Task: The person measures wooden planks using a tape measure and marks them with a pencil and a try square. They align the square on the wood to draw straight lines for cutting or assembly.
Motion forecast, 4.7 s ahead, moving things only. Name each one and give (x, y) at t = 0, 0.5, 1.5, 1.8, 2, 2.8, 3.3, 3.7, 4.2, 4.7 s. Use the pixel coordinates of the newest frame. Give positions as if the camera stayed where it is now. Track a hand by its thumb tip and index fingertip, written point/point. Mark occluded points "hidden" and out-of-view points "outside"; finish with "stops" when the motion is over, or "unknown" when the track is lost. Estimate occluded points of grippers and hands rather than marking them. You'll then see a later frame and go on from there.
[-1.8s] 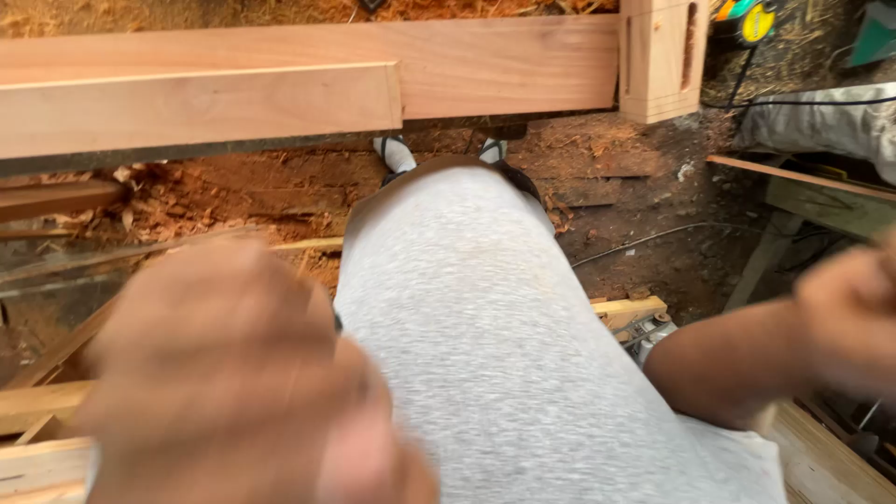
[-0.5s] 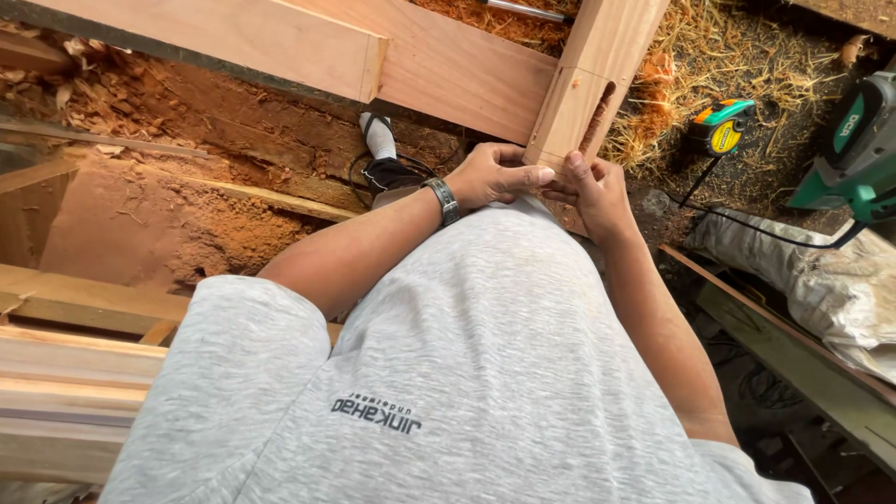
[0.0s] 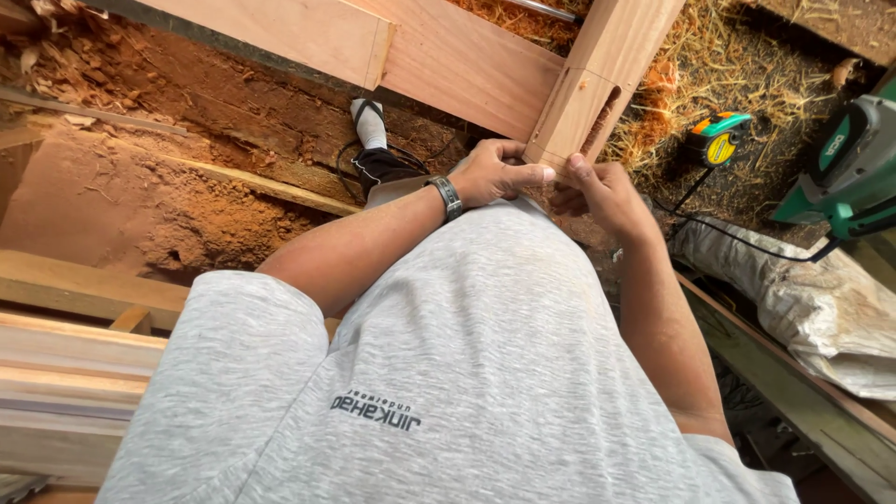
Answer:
wooden beam with mortise slots: (608, 76) (604, 61) outside (623, 7) (624, 8) (627, 8) (610, 33) stops
right hand: (578, 149)/(559, 186) outside outside outside outside outside outside stops

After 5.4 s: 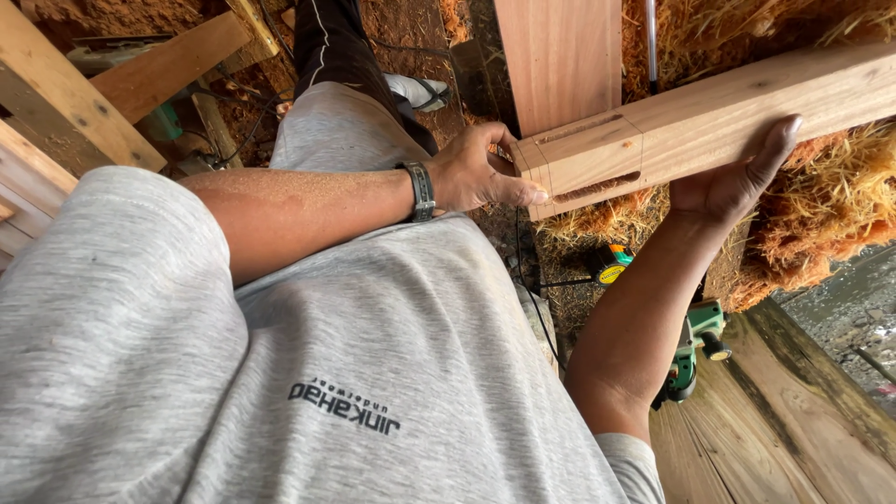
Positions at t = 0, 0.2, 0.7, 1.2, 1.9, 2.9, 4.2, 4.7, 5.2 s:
wooden beam with mortise slots: (711, 123) (728, 120) (791, 103) (804, 106) (789, 114) (761, 124) stops
green, orange and black tape measure: (612, 265) (612, 265) (612, 265) (612, 265) (612, 265) (640, 283) hidden (583, 315) (577, 313)
left hand: (539, 198)/(523, 164) (540, 197)/(522, 163) (547, 198)/(523, 177) (544, 197)/(522, 180) (545, 202)/(536, 182) (558, 137)/(514, 157) unknown
right hand: (787, 135)/(793, 109) (793, 135)/(792, 107) (791, 123)/(772, 102) (791, 126)/(770, 106) (794, 121)/(784, 109) (611, 282)/(664, 275) unknown

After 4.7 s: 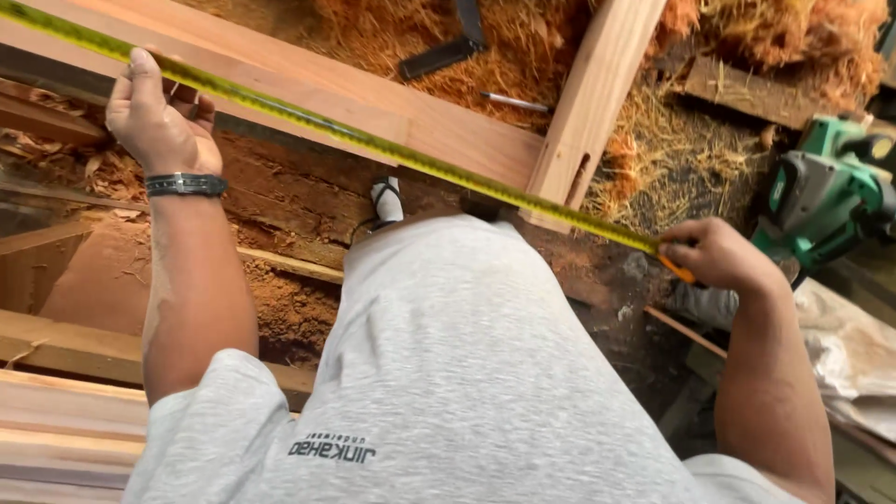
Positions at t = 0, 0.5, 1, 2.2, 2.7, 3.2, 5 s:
wooden beam with mortise slots: (595, 98) (595, 98) (595, 98) (639, 46) (633, 41) (655, 14) outside
green, orange and black tape measure: (680, 262) (666, 266) (590, 245) (700, 178) (691, 197) stops
left hand: (134, 50)/(154, 58) (196, 59)/(199, 77) (565, 204)/(547, 218) (600, 182)/(568, 118) (593, 185)/(562, 125) (624, 164)/(571, 120) (589, 181)/(563, 124)
right hand: (666, 249)/(655, 247) (640, 253)/(644, 263) (579, 222)/(574, 225) (691, 164)/(721, 146) (754, 101)/(775, 88) (785, 14)/outside unknown

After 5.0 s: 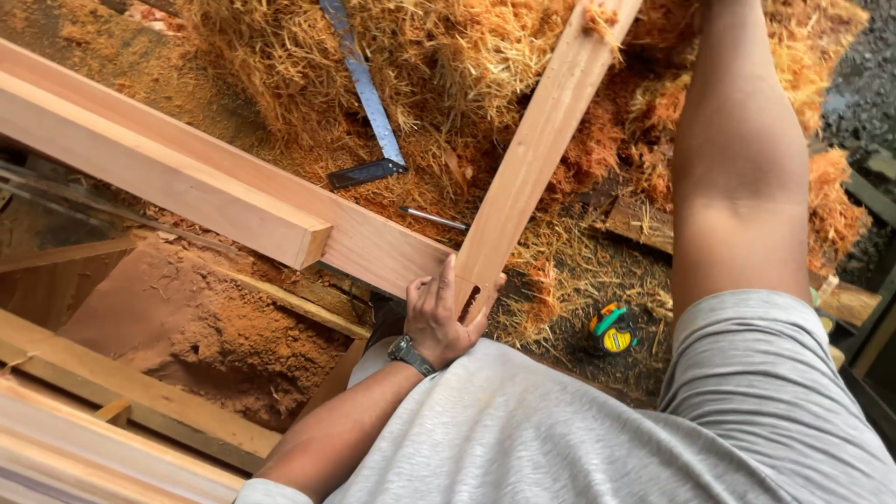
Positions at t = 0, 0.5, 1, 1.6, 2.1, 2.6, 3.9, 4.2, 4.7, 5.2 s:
wooden beam with mortise slots: (539, 147) (542, 119) (521, 193) (479, 284) (502, 236) (536, 163) (504, 230) (478, 279) (449, 317) (413, 318)
left hand: (481, 308)/(451, 255) (481, 303)/(452, 249) (487, 312)/(450, 253) (481, 332)/(438, 261) (566, 199)/(511, 115) (562, 178)/(523, 96) (558, 201)/(508, 127) (472, 291)/(453, 223) (449, 299)/(431, 244) (423, 357)/(432, 324)

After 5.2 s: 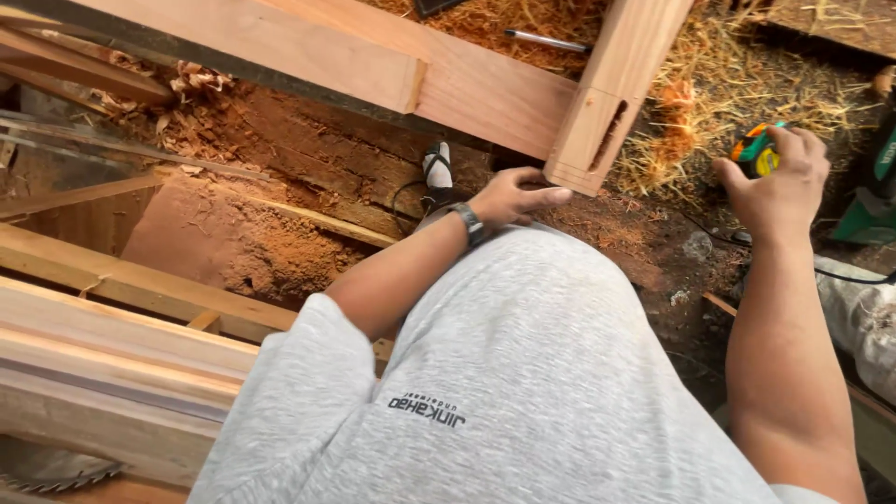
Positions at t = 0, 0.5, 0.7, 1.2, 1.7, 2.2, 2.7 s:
wooden beam with mortise slots: (617, 87) (593, 86) (594, 92) (590, 104) (587, 105) (594, 90) (594, 90)
green, orange and black tape measure: (759, 151) (760, 164) (728, 189) (701, 205) (695, 199) (691, 201) (575, 215)
left hand: (563, 194)/(547, 176) (570, 193)/(567, 186) (572, 194)/(568, 186) (572, 194)/(570, 185) (573, 195)/(570, 184) (567, 204)/(564, 184) (549, 211)/(554, 196)
right hand: (722, 162)/(773, 132) (747, 169)/(792, 142) (727, 200)/(753, 163) (704, 217)/(720, 177) (696, 213)/(712, 170) (718, 208)/(701, 162) (542, 227)/(559, 157)

